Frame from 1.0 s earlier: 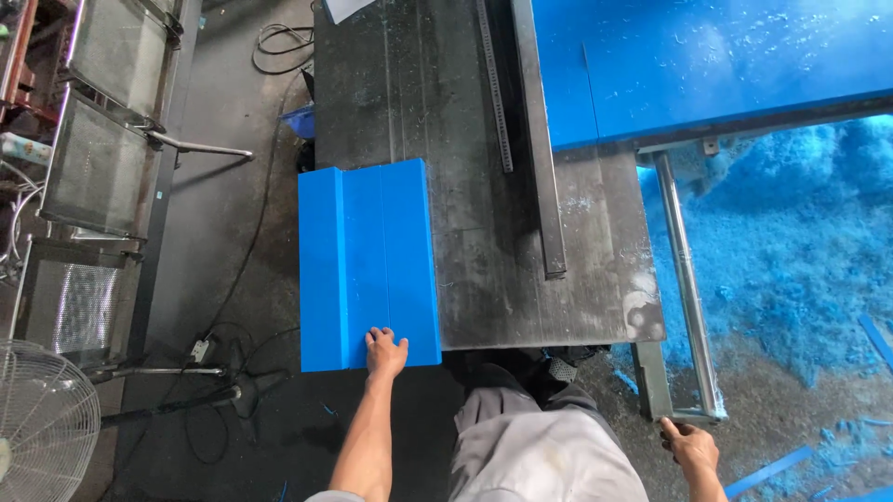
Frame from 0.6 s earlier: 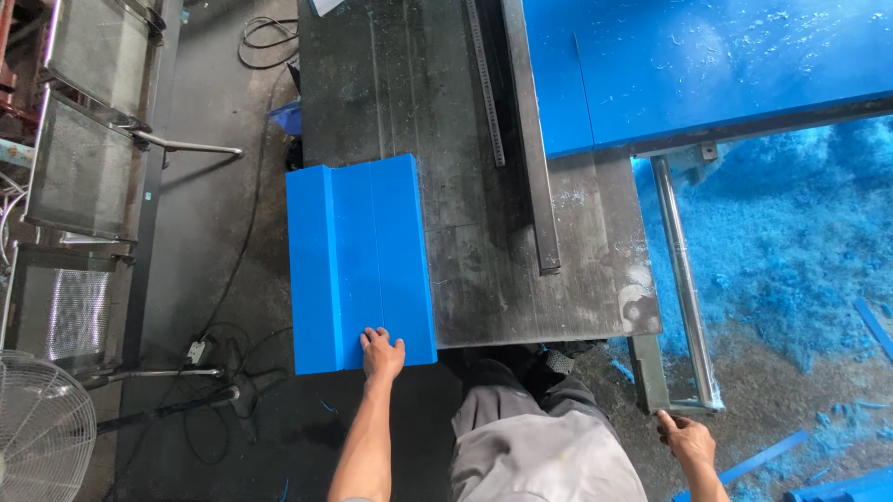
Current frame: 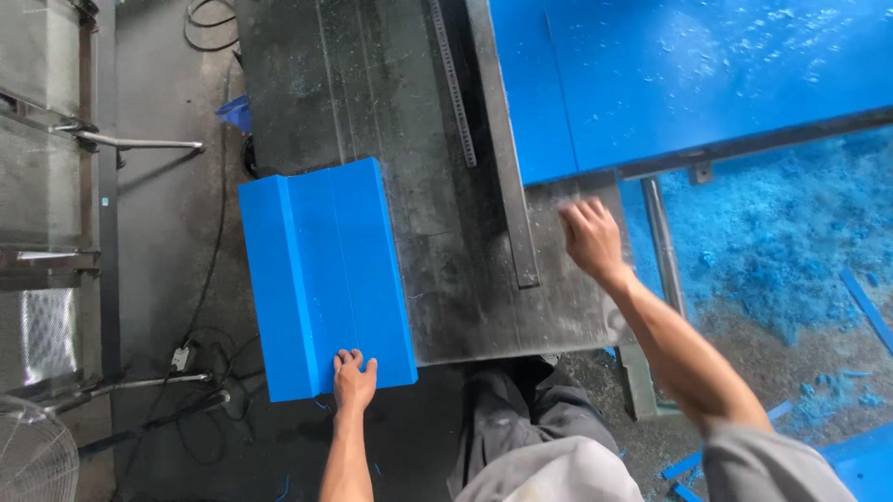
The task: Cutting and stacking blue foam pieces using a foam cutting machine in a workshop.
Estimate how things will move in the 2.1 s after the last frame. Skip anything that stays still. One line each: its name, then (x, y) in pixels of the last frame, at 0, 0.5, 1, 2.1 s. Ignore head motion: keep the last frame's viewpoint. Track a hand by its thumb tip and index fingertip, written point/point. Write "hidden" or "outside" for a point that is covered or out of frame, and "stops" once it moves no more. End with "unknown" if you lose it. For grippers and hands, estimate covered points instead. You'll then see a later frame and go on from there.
narrow blue foam strip: (533, 86) (526, 76) (529, 86) (556, 194)
right hand: (567, 220)/(564, 214) (521, 148)/(521, 122) (524, 177)/(527, 151) (551, 305)/(546, 276)

